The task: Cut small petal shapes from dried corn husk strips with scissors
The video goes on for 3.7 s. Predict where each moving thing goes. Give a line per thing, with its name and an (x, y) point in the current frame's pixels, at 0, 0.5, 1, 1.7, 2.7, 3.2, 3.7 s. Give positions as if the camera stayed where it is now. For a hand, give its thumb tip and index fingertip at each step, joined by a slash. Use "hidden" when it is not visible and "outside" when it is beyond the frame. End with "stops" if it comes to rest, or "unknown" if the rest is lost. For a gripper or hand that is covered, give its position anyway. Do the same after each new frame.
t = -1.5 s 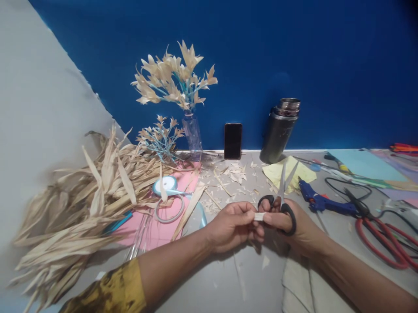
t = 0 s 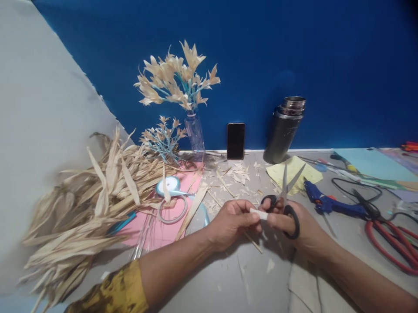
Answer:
black-handled scissors: (283, 197) (283, 204) (284, 205) (278, 201) (269, 209) (260, 221) (261, 222)
small corn husk strip: (259, 214) (259, 217) (264, 222) (257, 207) (246, 200) (241, 201) (242, 201)
left hand: (262, 217)/(256, 217) (266, 222)/(259, 220) (262, 219)/(256, 223) (263, 214)/(256, 214) (245, 200)/(238, 200) (241, 197)/(234, 198) (240, 198)/(234, 198)
right hand: (264, 213)/(264, 211) (256, 223)/(267, 218) (258, 223)/(269, 217) (256, 219)/(263, 213) (261, 218)/(259, 227) (256, 243)/(268, 254) (258, 245)/(272, 256)

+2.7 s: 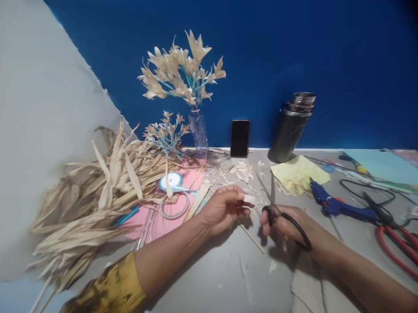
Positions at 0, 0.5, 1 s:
black-handled scissors: (273, 210) (263, 221) (264, 222)
right hand: (265, 218)/(262, 227) (259, 243)/(271, 255) (260, 246)/(275, 258)

